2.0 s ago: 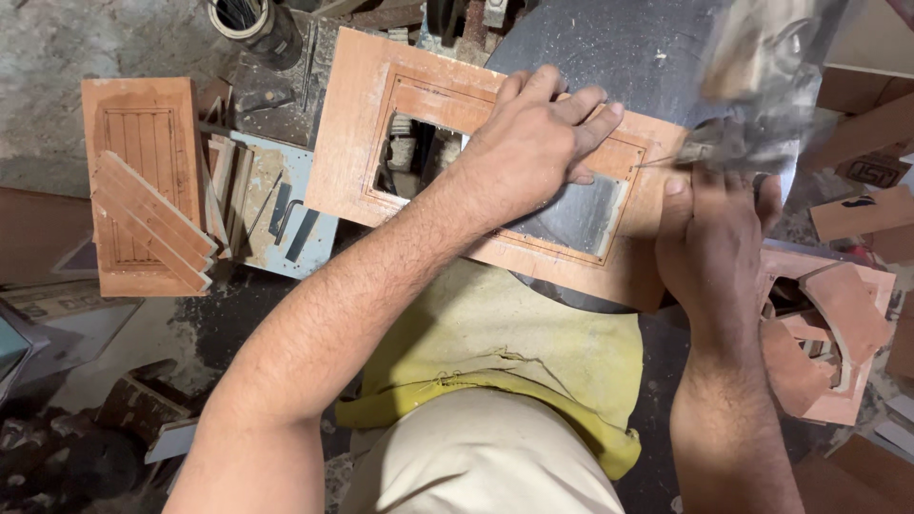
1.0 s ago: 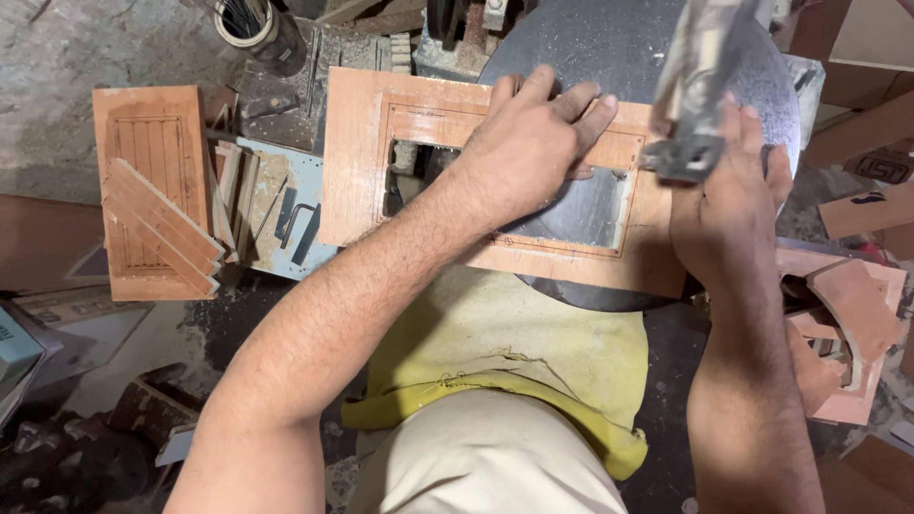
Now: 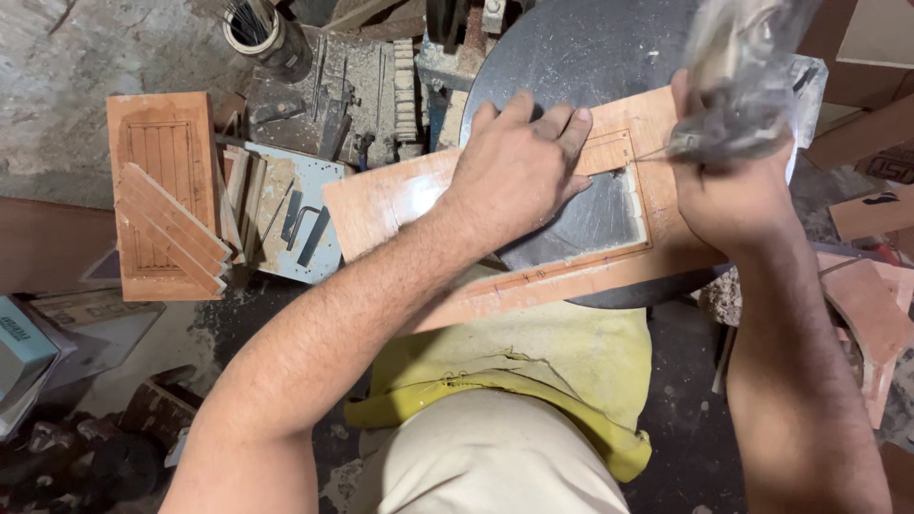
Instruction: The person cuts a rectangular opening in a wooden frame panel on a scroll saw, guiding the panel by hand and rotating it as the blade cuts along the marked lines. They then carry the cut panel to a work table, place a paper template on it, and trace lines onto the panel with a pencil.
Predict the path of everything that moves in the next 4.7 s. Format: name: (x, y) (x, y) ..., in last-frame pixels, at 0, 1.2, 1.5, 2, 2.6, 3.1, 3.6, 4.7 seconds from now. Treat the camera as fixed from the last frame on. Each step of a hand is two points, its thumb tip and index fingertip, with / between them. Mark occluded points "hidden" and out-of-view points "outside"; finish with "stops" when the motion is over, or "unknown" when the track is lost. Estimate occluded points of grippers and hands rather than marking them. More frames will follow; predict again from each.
wooden frame panel with rectangular opening: (531, 208) (553, 236) (559, 236) (532, 195) (528, 198) (524, 201) (531, 201) (557, 205)
narrow wooden strip: hidden hidden hidden hidden (540, 218) (514, 210) (411, 202) (451, 200)
left hand: (585, 191)/(577, 115) (593, 203)/(572, 138) (593, 202)/(572, 137) (600, 184)/(588, 92) (507, 174)/(510, 149) (494, 161)/(504, 131) (443, 196)/(417, 180) (442, 283)/(369, 178)
right hand: (682, 146)/(681, 90) (678, 155)/(662, 138) (678, 133)/(660, 82) (682, 152)/(679, 118) (694, 144)/(702, 94) (693, 160)/(680, 121) (710, 147)/(708, 86) (749, 173)/(763, 156)

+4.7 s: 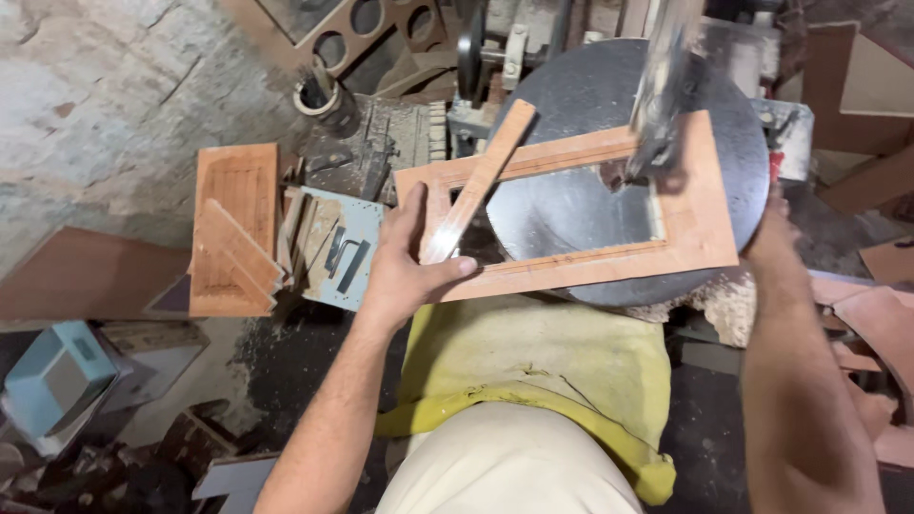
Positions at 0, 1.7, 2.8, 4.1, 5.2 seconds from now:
wooden frame panel with rectangular opening: (564, 208) (527, 222) (540, 216) stops
narrow wooden strip: (478, 183) (223, 256) (222, 235) stops
scroll saw upper arm with blade clamp: (664, 89) (664, 89) (664, 89) (675, 71) (667, 83)
left hand: (470, 269)/(415, 188) (259, 233)/(228, 239) (627, 184)/(612, 177) (618, 178)/(600, 177) (602, 215)/(586, 197)
right hand: (742, 197)/(753, 183) (604, 256)/(613, 236) (629, 260)/(630, 242) (632, 132)/(677, 108) (675, 170)/(691, 143)

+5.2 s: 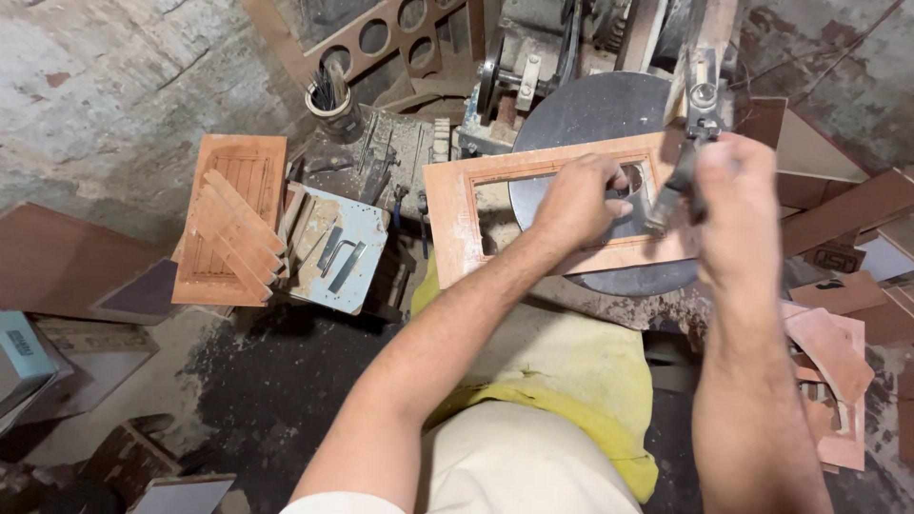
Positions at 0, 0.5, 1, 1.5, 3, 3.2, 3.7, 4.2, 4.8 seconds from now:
wooden frame panel with rectangular opening: (568, 208) (569, 209) (527, 211) (498, 218) (528, 234) (517, 228) (497, 223) (507, 223) (509, 224)
bunch of wooden strips: (230, 237) (230, 237) (230, 237) (230, 237) (255, 175) (422, 195) (499, 204) (486, 218) (488, 216)
scroll saw upper arm with blade clamp: (703, 93) (709, 72) stops
left hand: (630, 207)/(618, 190) (461, 218)/(426, 191) (399, 243)/(411, 229) (361, 249)/(381, 246) (261, 231)/(163, 191) (377, 270)/(315, 193) (458, 273)/(422, 193) (373, 320)/(341, 251) (355, 287)/(327, 241)
right hand: (713, 158)/(716, 145) (827, 151)/(769, 126) (687, 240)/(700, 212) (593, 262)/(608, 232) (600, 270)/(612, 244) (596, 266)/(606, 239) (592, 263)/(610, 237) (609, 277)/(618, 249) (603, 273)/(613, 247)

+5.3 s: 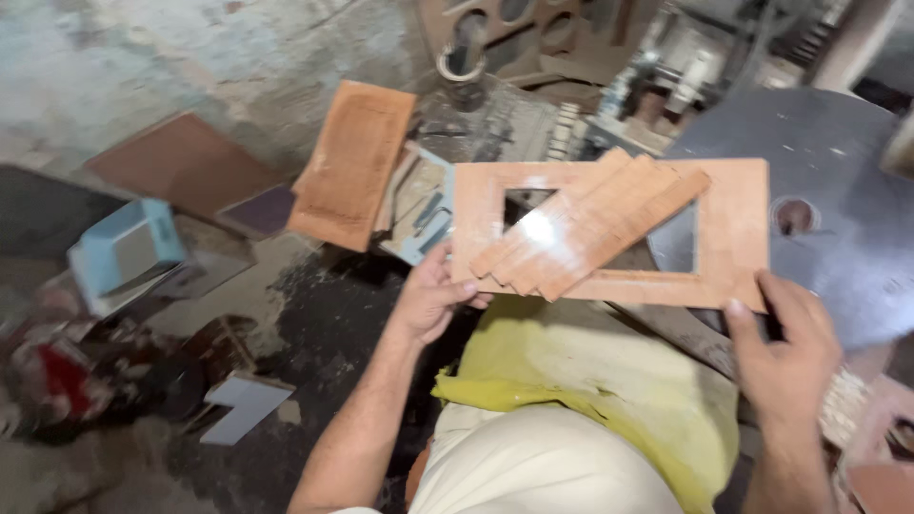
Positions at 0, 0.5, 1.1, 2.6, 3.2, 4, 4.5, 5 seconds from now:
wooden frame panel with rectangular opening: (607, 231) (589, 258) (664, 373) outside stops
bunch of wooden strips: (588, 224) (548, 270) (679, 368) outside stops
yellow cloth: (600, 374) (600, 374) (600, 374) (600, 374) (600, 374) (615, 372) (697, 334) (799, 363)
left hand: (475, 285)/(474, 241) (383, 378)/(389, 325) (610, 390)/(622, 333) (637, 357)/(634, 335) (521, 360)/(517, 334) (498, 331)/(497, 322) (567, 251)/(563, 249) (576, 237)/(581, 240)

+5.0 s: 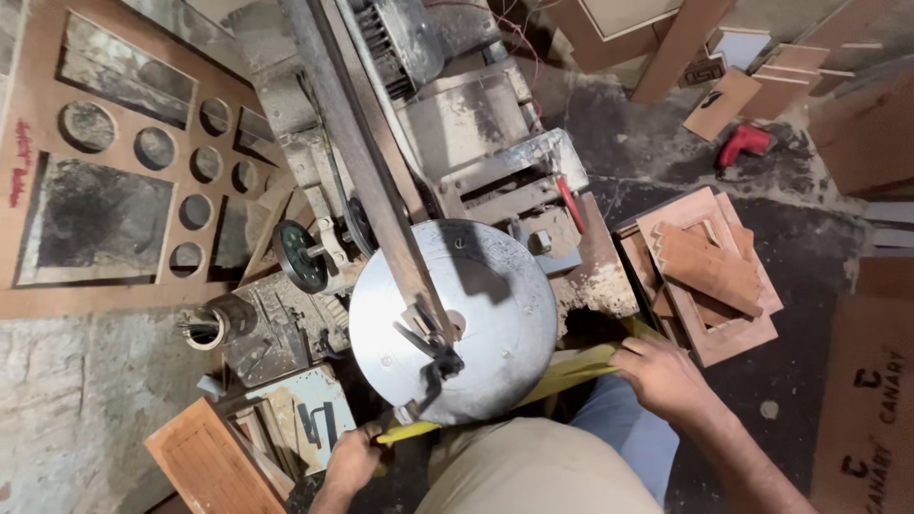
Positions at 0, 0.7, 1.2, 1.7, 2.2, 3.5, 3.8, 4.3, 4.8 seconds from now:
yellow cloth: (550, 383) (581, 456) outside outside outside hidden hidden hidden hidden
left hand: (377, 448)/(384, 437) outside outside outside outside outside outside outside outside
right hand: (620, 372)/(616, 364) (754, 477)/(740, 459) outside outside outside outside outside outside outside

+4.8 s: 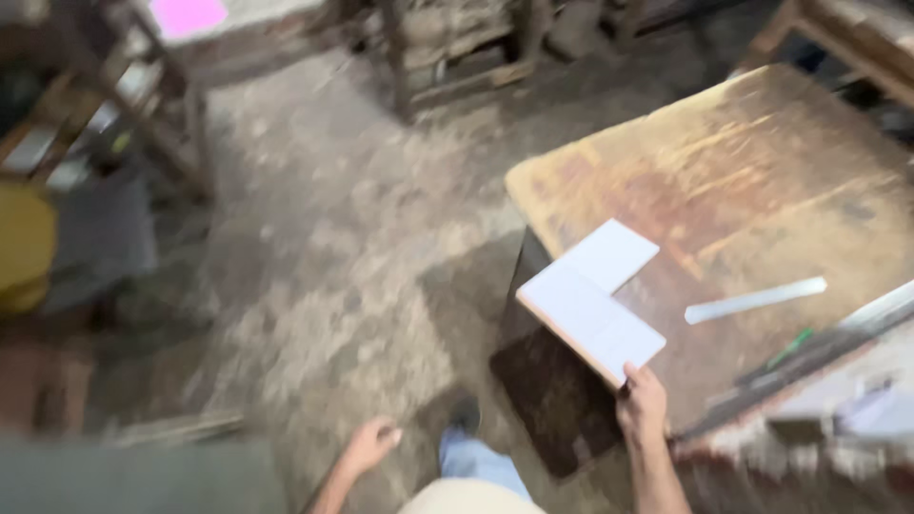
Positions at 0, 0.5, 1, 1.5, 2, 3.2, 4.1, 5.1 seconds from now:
white L-shaped board: (588, 297) (628, 236) (640, 228) stops
wooden table drawer: hidden hidden hidden (595, 143) (601, 151) (571, 145) (571, 145) hidden
white paper template: hidden hidden hidden hidden hidden (577, 147) (568, 167) (572, 132)
left hand: (405, 429)/(399, 416) (428, 236)/(422, 235) (549, 137)/(545, 143) (601, 139)/(608, 151) (602, 152)/(612, 159) (558, 147)/(559, 147) (569, 174)/(574, 174) (582, 132)/(591, 140)
right hand: (631, 359)/(622, 354) (649, 252)/(654, 261) (593, 125)/(611, 123) (597, 135)/(612, 133) (600, 140)/(615, 137) (598, 144)/(610, 142) (598, 139)/(611, 138) (601, 137)/(617, 135)

